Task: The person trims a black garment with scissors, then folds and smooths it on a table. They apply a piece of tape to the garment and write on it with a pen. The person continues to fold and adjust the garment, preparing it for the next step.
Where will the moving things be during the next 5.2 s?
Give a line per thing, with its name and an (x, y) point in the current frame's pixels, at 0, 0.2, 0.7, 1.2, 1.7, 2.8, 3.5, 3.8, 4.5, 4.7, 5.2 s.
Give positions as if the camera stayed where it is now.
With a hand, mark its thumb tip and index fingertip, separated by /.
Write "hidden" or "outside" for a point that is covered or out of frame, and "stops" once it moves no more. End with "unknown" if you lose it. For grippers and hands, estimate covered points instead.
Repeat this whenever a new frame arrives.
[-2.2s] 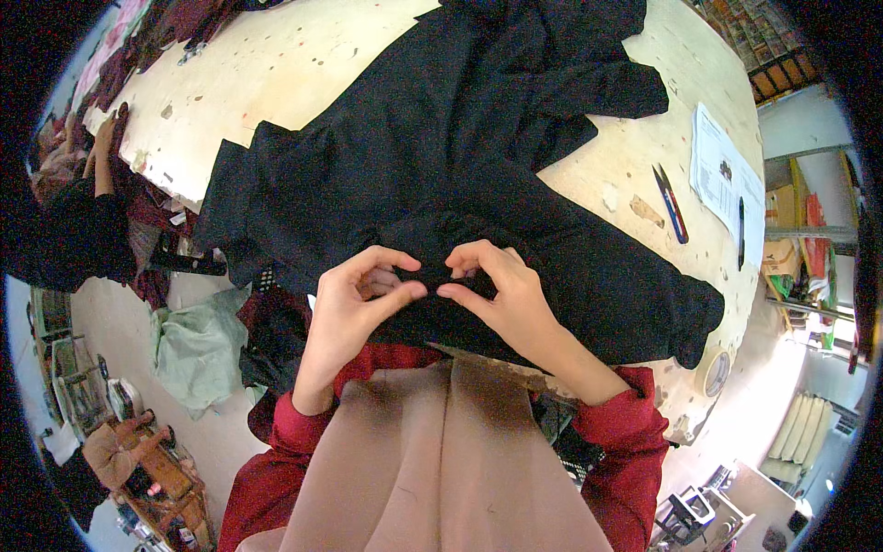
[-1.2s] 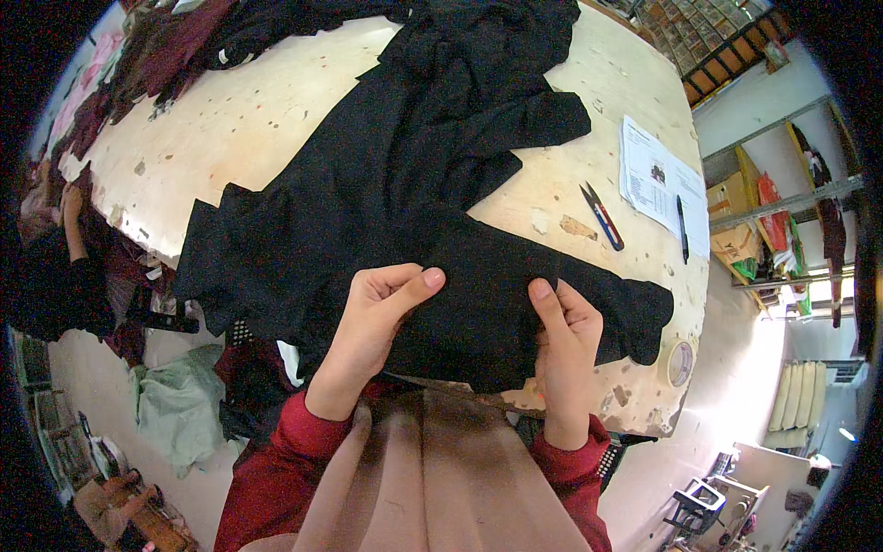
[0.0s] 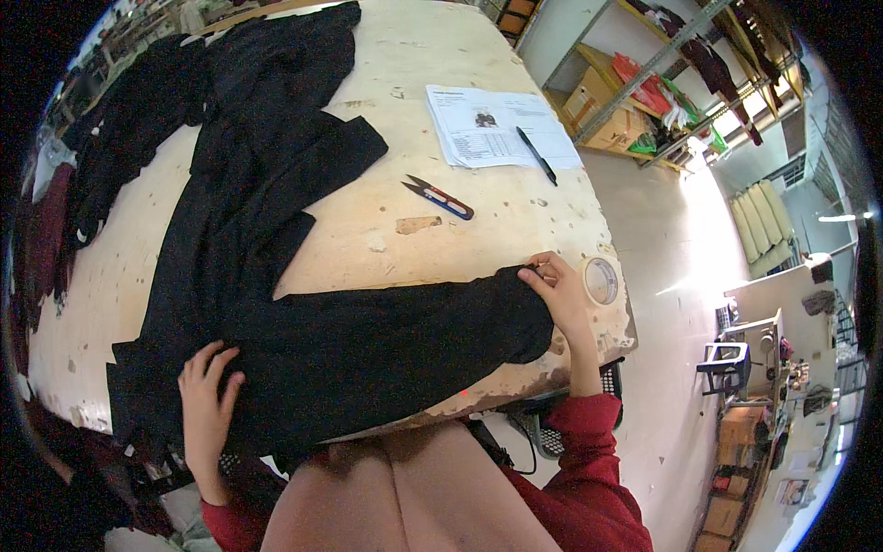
black shirt: (248, 297) (251, 279) (245, 275) (237, 263) (214, 296) (224, 297) (225, 312) (221, 313) (216, 318) (216, 318) (224, 326)
left hand: (235, 377)/(228, 353) (268, 313)/(265, 302) (254, 321)/(239, 308) (282, 310)/(279, 293) (261, 322)/(270, 325) (237, 341)/(220, 334) (224, 340)/(217, 331) (223, 343)/(215, 334) (210, 355)/(201, 344) (214, 358)/(204, 348) (314, 358)/(328, 351)
right hand: (522, 275)/(529, 267) (534, 295)/(538, 280) (591, 308)/(600, 296) (504, 392)/(511, 354) (326, 341)/(332, 309) (360, 321)/(376, 317) (378, 307)/(402, 282) (379, 307)/(403, 279) (378, 312)/(413, 275) (374, 314)/(409, 273) (368, 265)/(365, 230)

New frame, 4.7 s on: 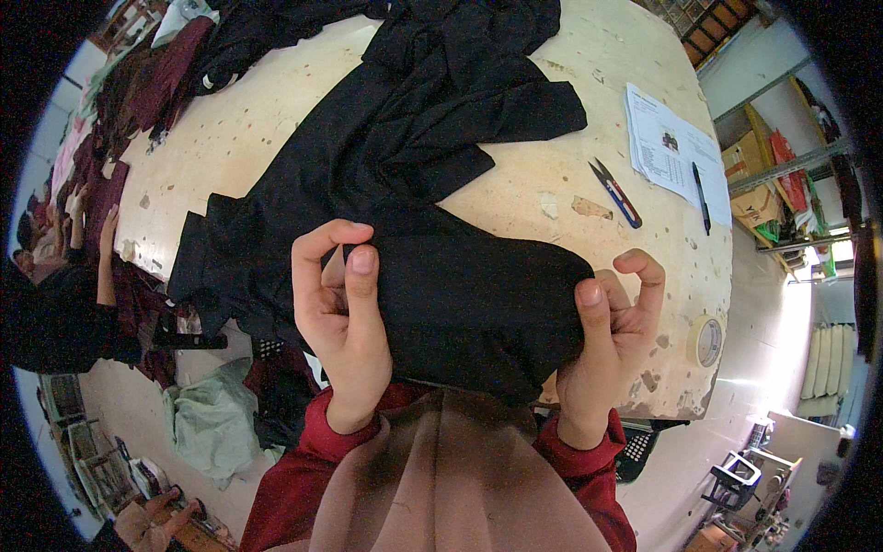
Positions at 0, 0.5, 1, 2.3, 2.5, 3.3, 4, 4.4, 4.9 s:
black shirt: (393, 207) (380, 219) (351, 230) stops
red and blue thread snips: (618, 195) (618, 195) (601, 220) (529, 350) (527, 348) (532, 353) (542, 362) (537, 364) (527, 364)
left hand: (365, 249)/(355, 232) (475, 296)/(481, 294) (446, 303)/(445, 291) (436, 303)/(436, 303) (435, 301)/(438, 301) (446, 306)/(449, 304) (445, 322)/(453, 325) (442, 317)/(448, 316) (451, 318)/(462, 319)
right hand: (571, 282)/(614, 259) (557, 229)/(565, 194) (607, 215)/(590, 208) (521, 367)/(522, 305) (524, 366)/(522, 304) (526, 369)/(525, 310) (521, 381)/(532, 319) (527, 379)/(532, 321) (496, 377)/(511, 327)

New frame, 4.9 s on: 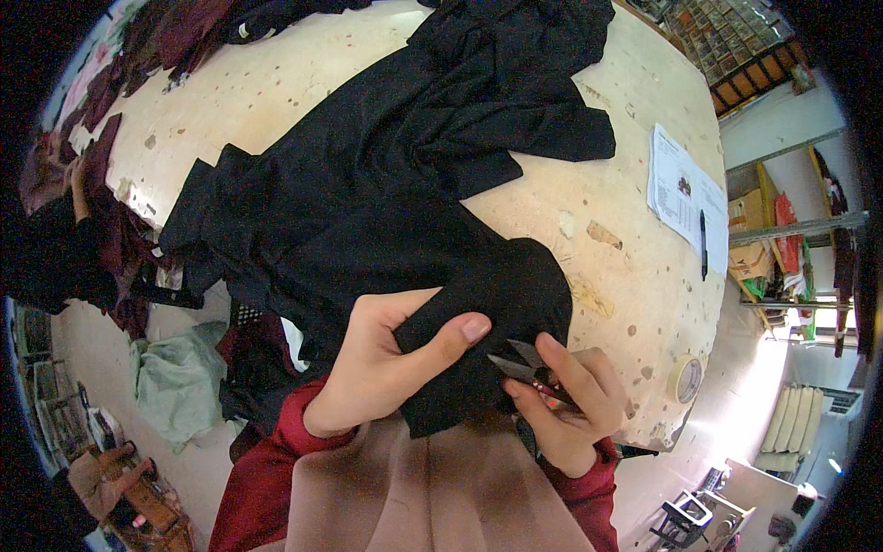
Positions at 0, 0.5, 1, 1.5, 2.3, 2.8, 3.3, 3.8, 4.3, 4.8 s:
red and blue thread snips: (535, 374) (526, 364) (568, 370) (546, 343) (564, 338) (533, 377) (546, 372) (544, 367) (527, 362) (541, 366)
left hand: (479, 318)/(484, 321) (480, 321)/(482, 312) (480, 323)/(463, 335) (476, 301)/(469, 306) (474, 320)/(478, 315) (474, 324)/(473, 320) (479, 330)/(477, 325) (475, 328)/(474, 330) (479, 320)/(470, 337) (479, 322)/(473, 330)
right hand: (502, 384)/(532, 336) (515, 370)/(539, 342) (528, 385)/(577, 325) (504, 333)/(510, 314) (512, 328)/(521, 311) (515, 377)/(545, 341) (527, 373)/(556, 337) (512, 370)/(549, 335) (508, 365)/(548, 345) (500, 365)/(547, 335)

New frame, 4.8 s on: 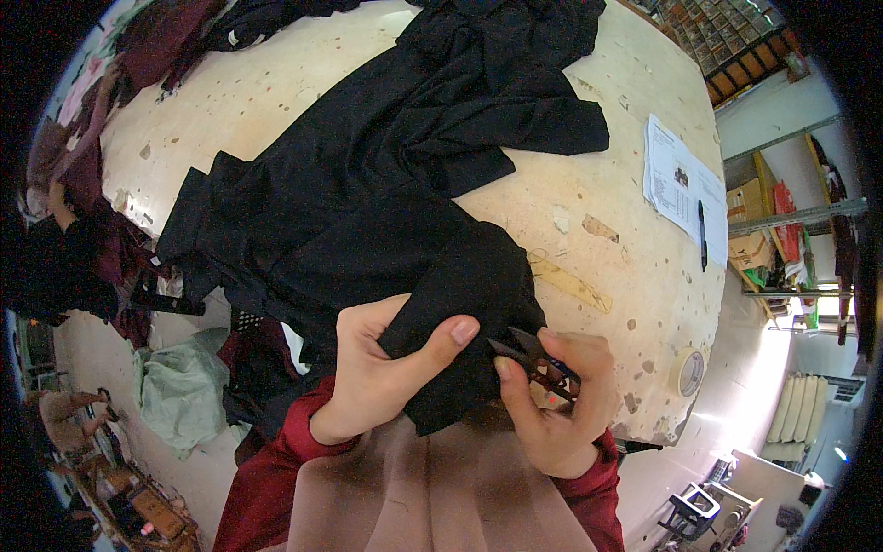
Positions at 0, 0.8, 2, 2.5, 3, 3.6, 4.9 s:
red and blue thread snips: (535, 364) (564, 367) (589, 338) (530, 355) (564, 390) (520, 399) (602, 352)
left hand: (470, 321)/(465, 329) (470, 321)/(462, 330) (458, 303)/(463, 319) (471, 301)/(476, 326) (476, 311)/(477, 325) (482, 317)/(479, 325) (477, 325)/(480, 332)
right hand: (494, 364)/(540, 332) (502, 348)/(509, 324) (524, 319)/(536, 307) (492, 345)/(501, 320) (505, 375)/(515, 362) (515, 356)/(505, 336) (526, 335)/(542, 309)

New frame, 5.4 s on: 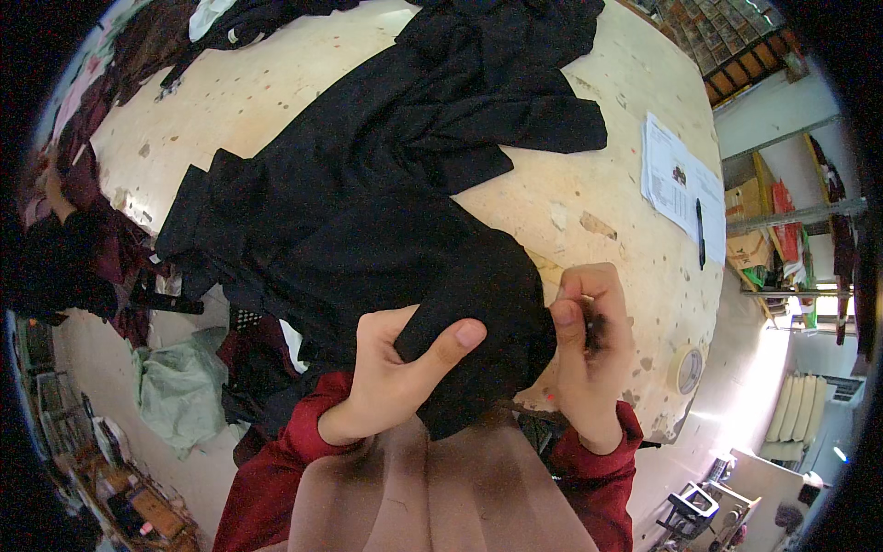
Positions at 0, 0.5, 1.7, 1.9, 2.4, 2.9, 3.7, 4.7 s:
red and blue thread snips: (595, 327) (595, 364) (569, 359) (572, 361) (567, 362) (644, 244) (648, 250) (648, 250)
left hand: (474, 324)/(478, 337) (469, 318)/(477, 334) (441, 301)/(461, 319) (444, 296)/(464, 318) (447, 299)/(467, 317) (474, 339)/(480, 326) (454, 290)/(442, 240) (444, 295)/(428, 227)
right hand: (538, 306)/(553, 296) (524, 345)/(536, 317) (505, 330)/(518, 317) (510, 332)/(522, 322) (503, 335)/(517, 322) (634, 248)/(650, 237) (554, 315)/(562, 290) (544, 327)/(560, 298)

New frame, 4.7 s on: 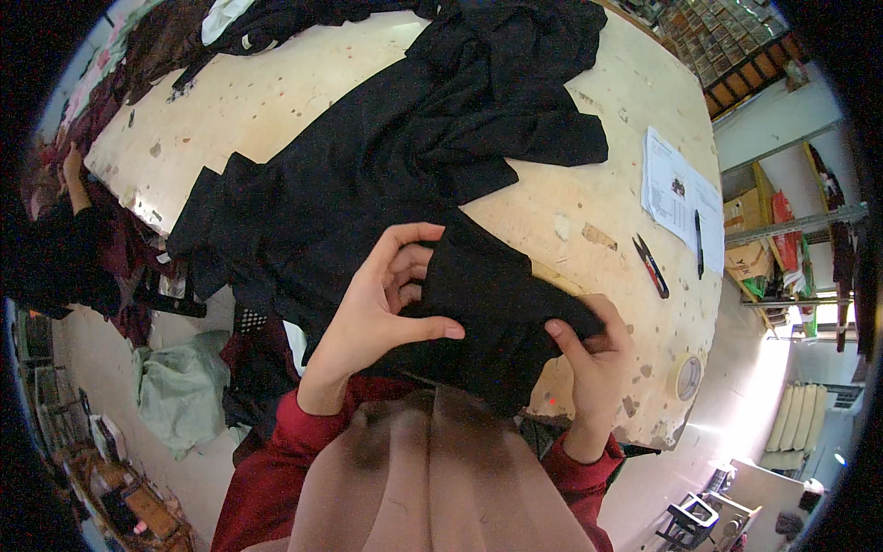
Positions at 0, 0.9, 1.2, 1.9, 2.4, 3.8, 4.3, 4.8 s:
black shirt: (393, 210) (385, 226) (460, 250) (442, 256) (448, 262) (448, 240) (388, 196) (387, 199)
left hand: (453, 298)/(439, 233) (251, 264)/(270, 233) (325, 268)/(340, 245) (336, 299)/(343, 288) (355, 340)/(349, 326) (317, 281)/(324, 260) (469, 255)/(456, 216) (315, 296)/(330, 271)
right hand: (547, 331)/(562, 304) (699, 365)/(704, 352) (738, 326)/(749, 315) (441, 313)/(445, 298) (440, 321)/(438, 305) (511, 318)/(504, 284) (545, 361)/(542, 316) (594, 207)/(611, 197)

